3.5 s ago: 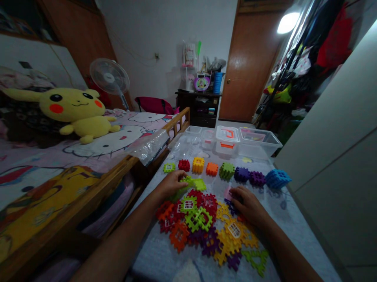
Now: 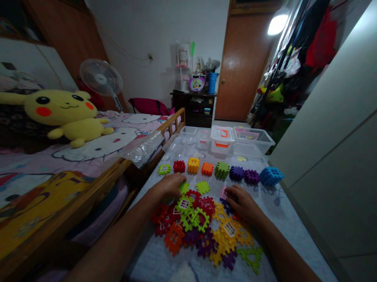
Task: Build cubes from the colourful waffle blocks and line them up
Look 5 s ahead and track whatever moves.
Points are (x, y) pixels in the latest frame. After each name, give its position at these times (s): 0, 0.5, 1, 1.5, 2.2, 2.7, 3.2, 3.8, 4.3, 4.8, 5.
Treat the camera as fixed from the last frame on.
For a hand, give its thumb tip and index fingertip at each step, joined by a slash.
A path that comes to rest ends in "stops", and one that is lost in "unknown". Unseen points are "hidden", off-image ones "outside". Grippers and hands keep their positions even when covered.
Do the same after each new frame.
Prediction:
lime solid square waffle tile: (203, 187) (203, 187) (203, 187) (207, 189) (167, 167) (167, 169) (167, 170) (167, 169) hidden hidden hidden
second lime solid square waffle tile: (184, 188) (186, 180) (204, 184) (206, 186) (167, 165) (166, 167) stops
left hand: (179, 195)/(185, 185) (186, 187)/(187, 175) (202, 192)/(203, 181) (206, 194)/(202, 186) (167, 172)/(168, 162) (163, 174)/(168, 166) (162, 175)/(167, 169) (163, 176)/(168, 168) (163, 177)/(169, 160) (179, 200)/(183, 196) (181, 201)/(184, 197)

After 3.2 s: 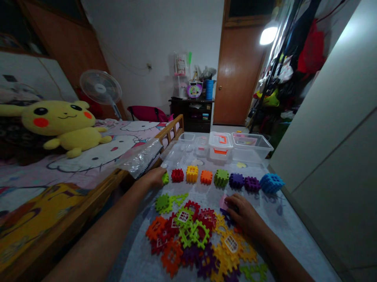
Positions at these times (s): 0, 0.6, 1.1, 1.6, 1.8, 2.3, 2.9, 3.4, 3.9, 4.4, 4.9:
lime tile with white lattice window: (184, 216) (184, 216) (184, 216) (184, 216) (184, 216) (184, 212) (188, 207) (187, 202) (192, 198) (196, 194) (202, 197)
left hand: (160, 185)/(166, 178) (161, 185)/(167, 177) (161, 187)/(167, 168) (177, 213)/(182, 207) (179, 213)/(183, 209) (183, 217)/(189, 201) (187, 202)/(193, 198) (182, 205)/(189, 196) unknown

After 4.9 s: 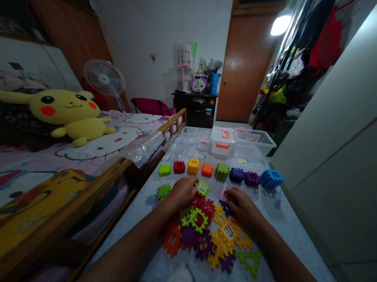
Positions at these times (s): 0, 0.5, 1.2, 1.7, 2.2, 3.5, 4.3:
lime tile with white lattice window: (202, 188) (200, 188) (200, 188) (202, 189) (180, 183) hidden hidden
lime tile with arched opening: (199, 221) (198, 219) (200, 185) (202, 187) (179, 180) (164, 167) (164, 167)
olive green square waffle tiles: (164, 191) (164, 191) (164, 191) (164, 191) (164, 191) (162, 190) (206, 194)
left hand: (195, 188)/(199, 184) (195, 233)/(203, 218) (198, 196)/(203, 181) (199, 197)/(200, 187) (178, 186)/(180, 175) (162, 200)/(169, 185) (204, 203)/(210, 186)

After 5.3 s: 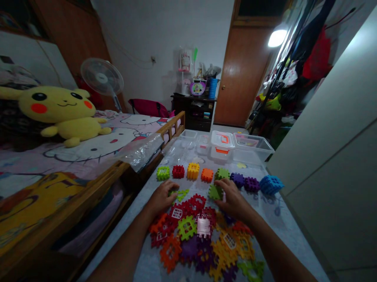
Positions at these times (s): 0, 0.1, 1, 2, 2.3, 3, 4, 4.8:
olive green square waffle tiles: (216, 193) (223, 178) (223, 174) stops
red solid square waffle tile: (204, 226) (204, 226) (204, 226) (218, 200) (220, 198) hidden (219, 208) (218, 206)
red four-pane window tile: (209, 215) (209, 215) (209, 215) (209, 215) (209, 215) (209, 221) (220, 204) (219, 204)
right hand: (218, 200)/(214, 184) (224, 188)/(221, 174) (225, 196)/(220, 183) (222, 200)/(218, 199) (224, 198)/(219, 201) (218, 229)/(209, 212) (223, 198)/(221, 198) (217, 210)/(218, 199)

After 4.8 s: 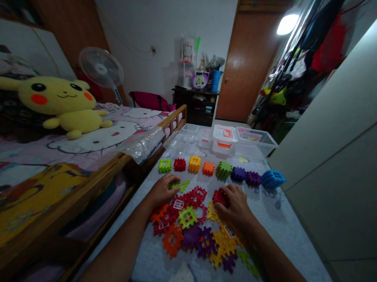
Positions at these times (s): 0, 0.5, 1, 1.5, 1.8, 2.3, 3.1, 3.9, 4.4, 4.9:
red solid square waffle tile: (219, 199) (218, 199) (209, 207) (208, 208) (192, 188) (179, 162) (180, 163) hidden hidden hidden
red four-pane window tile: (220, 197) (219, 197) (209, 205) (208, 206) (192, 185) (179, 160) stops
left hand: (179, 188)/(181, 183) (184, 187)/(187, 180) (204, 217)/(209, 198) (211, 222)/(210, 202) (188, 195)/(193, 182) (175, 167)/(178, 158) (176, 168)/(181, 156) (191, 204)/(203, 201) (193, 196)/(197, 195) (201, 186)/(206, 181)
right hand: (218, 203)/(219, 192) (217, 204)/(218, 186) (207, 218)/(211, 188) (206, 219)/(211, 189) (212, 211)/(218, 183) (218, 204)/(220, 182) (219, 204)/(219, 184) (216, 205)/(212, 200) (216, 205)/(212, 203) (217, 205)/(213, 203)

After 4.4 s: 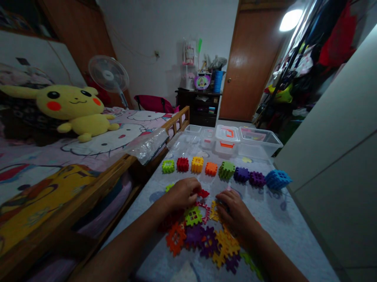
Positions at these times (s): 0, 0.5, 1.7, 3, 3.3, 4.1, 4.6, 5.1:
red tile with arched opening: (202, 193) (205, 190) (206, 190) (183, 162) (183, 162) hidden hidden hidden
second red tile with opening: hidden hidden (205, 186) (183, 159) stops
left hand: (195, 196)/(199, 195) (204, 187)/(209, 181) (206, 196)/(204, 186) (181, 166)/(184, 157) (181, 165)/(185, 157) (184, 178)/(188, 173) (180, 211)/(186, 202) (170, 189)/(176, 184)
right hand: (218, 205)/(215, 203) (219, 205)/(215, 203) (221, 205)/(216, 202) (223, 204)/(217, 200) (222, 204)/(218, 199) (222, 204)/(217, 200) (220, 206)/(217, 203) (207, 223)/(196, 208)

